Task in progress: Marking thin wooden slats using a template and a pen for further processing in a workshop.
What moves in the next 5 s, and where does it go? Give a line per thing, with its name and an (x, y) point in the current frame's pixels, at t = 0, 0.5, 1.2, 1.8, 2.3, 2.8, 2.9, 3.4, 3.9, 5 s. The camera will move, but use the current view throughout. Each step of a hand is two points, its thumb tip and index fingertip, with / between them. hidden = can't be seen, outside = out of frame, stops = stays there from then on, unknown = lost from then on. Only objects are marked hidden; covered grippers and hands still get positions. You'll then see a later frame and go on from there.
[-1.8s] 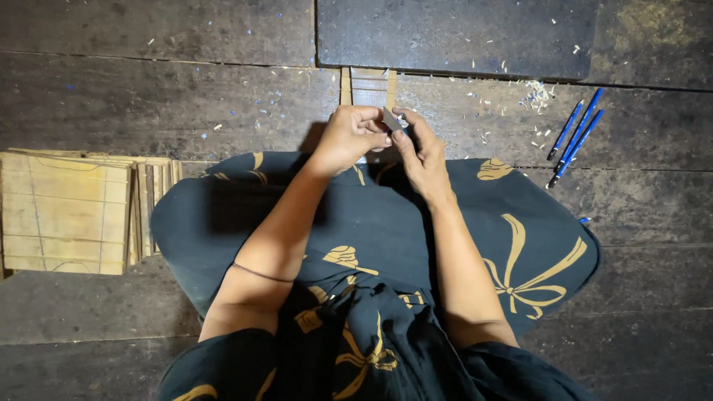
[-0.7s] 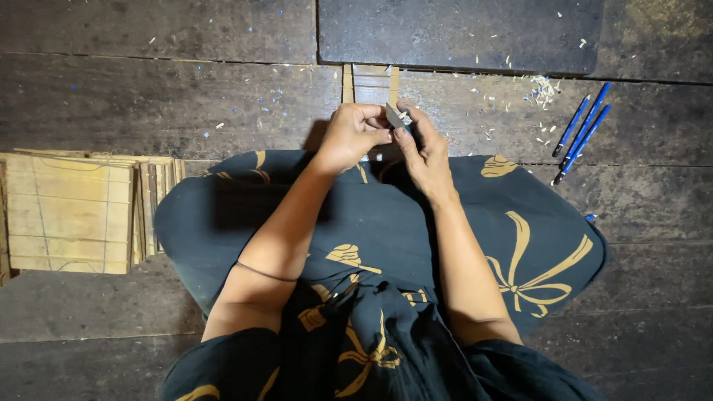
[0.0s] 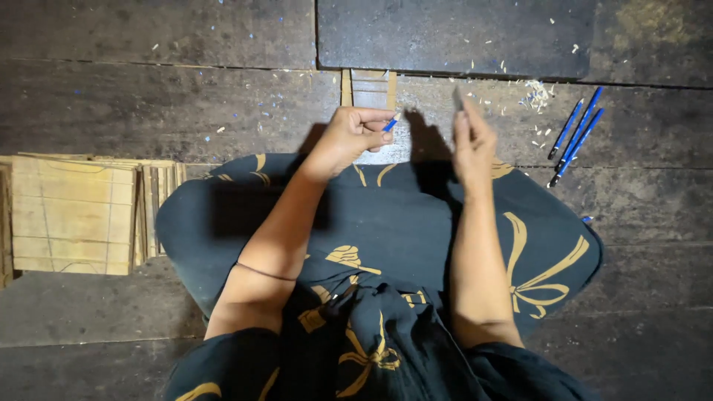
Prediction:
short blue pencil: (390, 125) (395, 123) (384, 122) (392, 121) (390, 133) (389, 118) (388, 117) (390, 123) (384, 122) (406, 97)
blue utility knife: (461, 109) (401, 129) (497, 97) (399, 124) (402, 131) (478, 108) (447, 111) (397, 131) (487, 147) (493, 138)
left hand: (393, 139)/(394, 115) (393, 139)/(396, 118) (388, 137)/(390, 115) (392, 136)/(391, 115) (393, 145)/(393, 123) (393, 131)/(392, 110) (392, 130)/(391, 110) (389, 137)/(392, 121) (389, 133)/(388, 117) (375, 128)/(374, 98)
right hand: (456, 111)/(454, 93) (398, 131)/(395, 108) (496, 104)/(494, 87) (395, 125)/(392, 99) (410, 126)/(408, 111) (468, 105)/(473, 97) (440, 110)/(444, 98) (395, 131)/(393, 108) (472, 113)/(477, 103) (409, 106)/(409, 100)

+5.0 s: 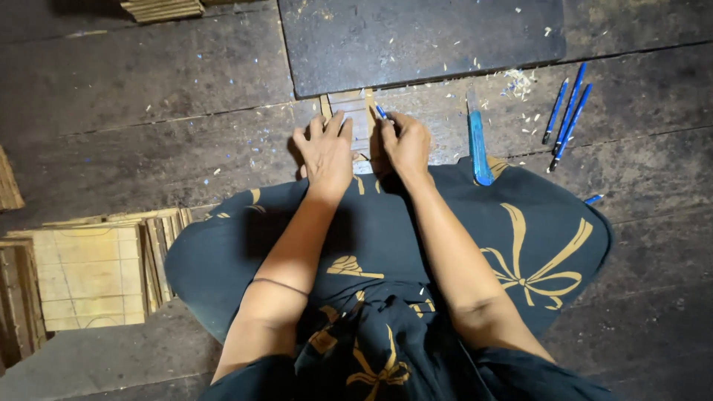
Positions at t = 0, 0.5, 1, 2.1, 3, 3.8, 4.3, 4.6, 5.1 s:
short blue pencil: (382, 114) (371, 92) (378, 140) (369, 174) hidden (378, 153) (345, 96) (333, 95) hidden
grey tapered template: (354, 125) (357, 120) (354, 121) (360, 125) (359, 125) (356, 124) (344, 122) (340, 118) (341, 117)
left hand: (357, 149)/(350, 120) (309, 167)/(308, 126) (331, 174)/(341, 123) (335, 129)/(346, 139) (343, 103)/(359, 27) (334, 115)/(344, 101) (355, 152)/(351, 120) (346, 137)/(349, 122) (342, 139)/(349, 138)
right hand: (386, 122)/(386, 116) (381, 100)/(380, 107) (386, 143)/(388, 153) (375, 184)/(372, 181) (321, 165)/(320, 120) (393, 163)/(384, 152) (357, 97)/(356, 97) (342, 101)/(340, 97) (342, 101)/(342, 102)

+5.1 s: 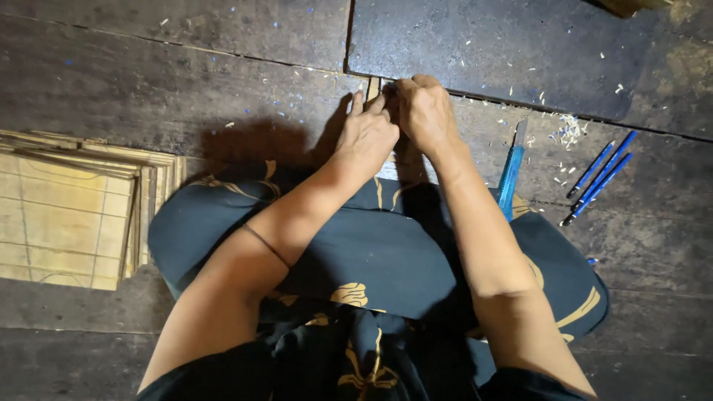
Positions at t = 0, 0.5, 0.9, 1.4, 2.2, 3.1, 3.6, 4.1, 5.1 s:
short blue pencil: hidden hidden hidden hidden (395, 168) (390, 163) (404, 167) (495, 149) (501, 154)
grey tapered template: (391, 113) (392, 109) (393, 108) (392, 107) (398, 128) (402, 124) (402, 125) (472, 149) (455, 169)
thin wooden slat: (390, 116) (390, 116) (390, 116) (390, 116) (390, 116) (390, 116) (390, 116) (399, 133) (52, 278)
left hand: (381, 135)/(388, 135) (385, 131)/(389, 126) (382, 139)/(389, 130) (369, 149)/(390, 132) (372, 137)/(390, 124) (372, 140)/(388, 127) (368, 136)/(391, 125) (366, 123)/(370, 100) (138, 311)/(23, 235)
right hand: (399, 95)/(398, 96) (406, 88)/(409, 95) (420, 93)/(418, 93) (429, 88)/(425, 88) (402, 180)/(401, 169) (391, 176)/(391, 166) (410, 182)/(411, 174) (438, 155)/(486, 144) (452, 140)/(498, 148)

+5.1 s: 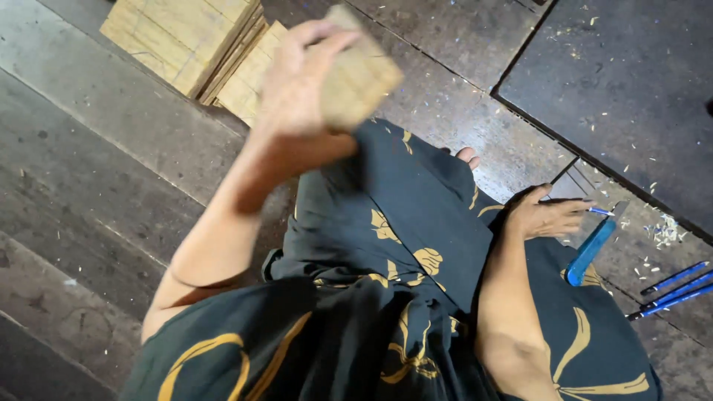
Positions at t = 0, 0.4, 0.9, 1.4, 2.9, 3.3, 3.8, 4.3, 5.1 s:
short blue pencil: (599, 212) (597, 211) (611, 218) outside (600, 214) (600, 210) (566, 176) (552, 179) (559, 181)
grey tapered template: (568, 189) (563, 189) (579, 192) (605, 183) (584, 184) (582, 178) (543, 150) (538, 156) (547, 155)
thin wooden slat: (351, 72) (271, 83) (272, 84) (271, 97) stops
thin wooden slat: hidden hidden outside outside (519, 156) (523, 155) (524, 153) (527, 156) (561, 161)
left hand: (343, 139)/(355, 39) (310, 116)/(311, 71) (337, 129)/(327, 67) (483, 183)/(507, 155) (481, 179)/(513, 133) (493, 187)/(510, 130) (483, 174)/(509, 123) (488, 182)/(517, 136) (510, 185)/(526, 138)
right hand: (556, 184)/(598, 206) (553, 184)/(596, 204) (549, 182)/(604, 209) outside (526, 197)/(593, 204) (534, 190)/(590, 202) (506, 172)/(561, 170) (509, 187)/(549, 174) (552, 186)/(559, 178)

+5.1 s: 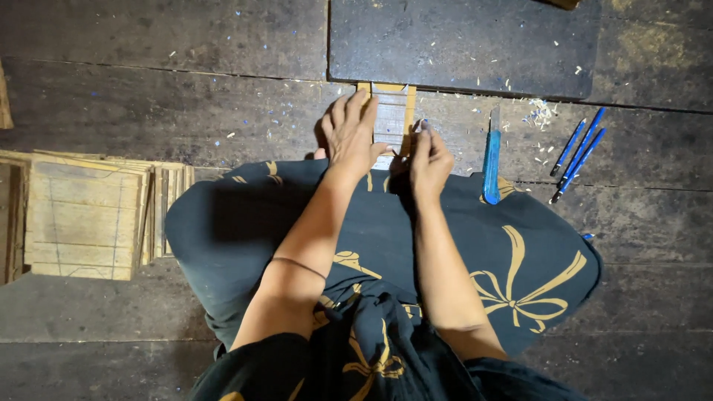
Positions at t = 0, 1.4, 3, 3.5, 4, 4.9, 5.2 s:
short blue pencil: (423, 126) (419, 108) hidden hidden (400, 166) (386, 87) hidden
left hand: (387, 151)/(374, 103) (389, 148)/(384, 107) (387, 87)/(407, 24) unknown
right hand: (420, 134)/(423, 122) (425, 113)/(420, 106) (368, 120)/(365, 106) (364, 132)/(368, 133) (398, 182)/(397, 171) (396, 91)/(392, 85) (389, 87)/(392, 96)

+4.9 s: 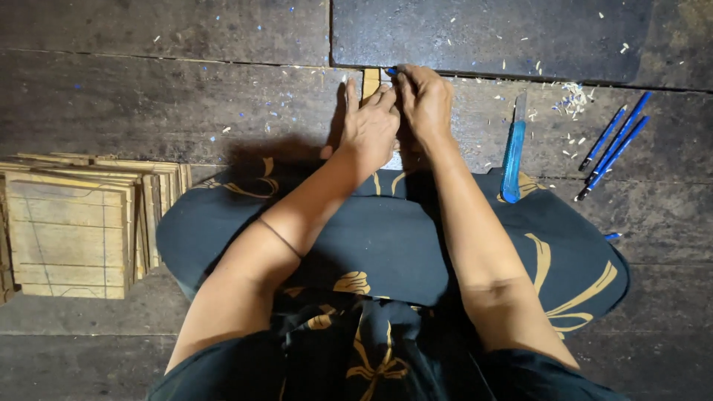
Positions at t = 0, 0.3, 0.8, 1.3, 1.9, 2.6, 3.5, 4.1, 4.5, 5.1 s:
short blue pencil: (392, 71) hidden hidden hidden hidden (393, 161) (399, 156) (419, 131) (432, 114) hidden
grey tapered template: (393, 105) (395, 104) (401, 108) (403, 105) (401, 109) (401, 110) (401, 112) (402, 110) (401, 113) (456, 113)
thin wooden slat: (387, 107) (387, 107) (387, 107) (387, 107) (387, 107) (387, 107) (387, 107) (387, 107) (386, 120) (389, 121)
left hand: (389, 142)/(390, 119) (383, 138)/(388, 129) (380, 139)/(388, 128) (378, 141)/(390, 122) (381, 141)/(387, 137) (365, 180)/(385, 108) (363, 181)/(386, 106) (361, 173)/(386, 106) (364, 102)/(372, 85) (421, 139)/(380, 75)
right hand: (403, 76)/(399, 69) (395, 72)/(399, 83) (404, 71)/(411, 87) (419, 72)/(424, 87) (410, 82)/(417, 88) (399, 169)/(398, 158) (404, 166)/(401, 156) (404, 172)/(411, 177) (389, 147)/(432, 118) (436, 139)/(485, 133)

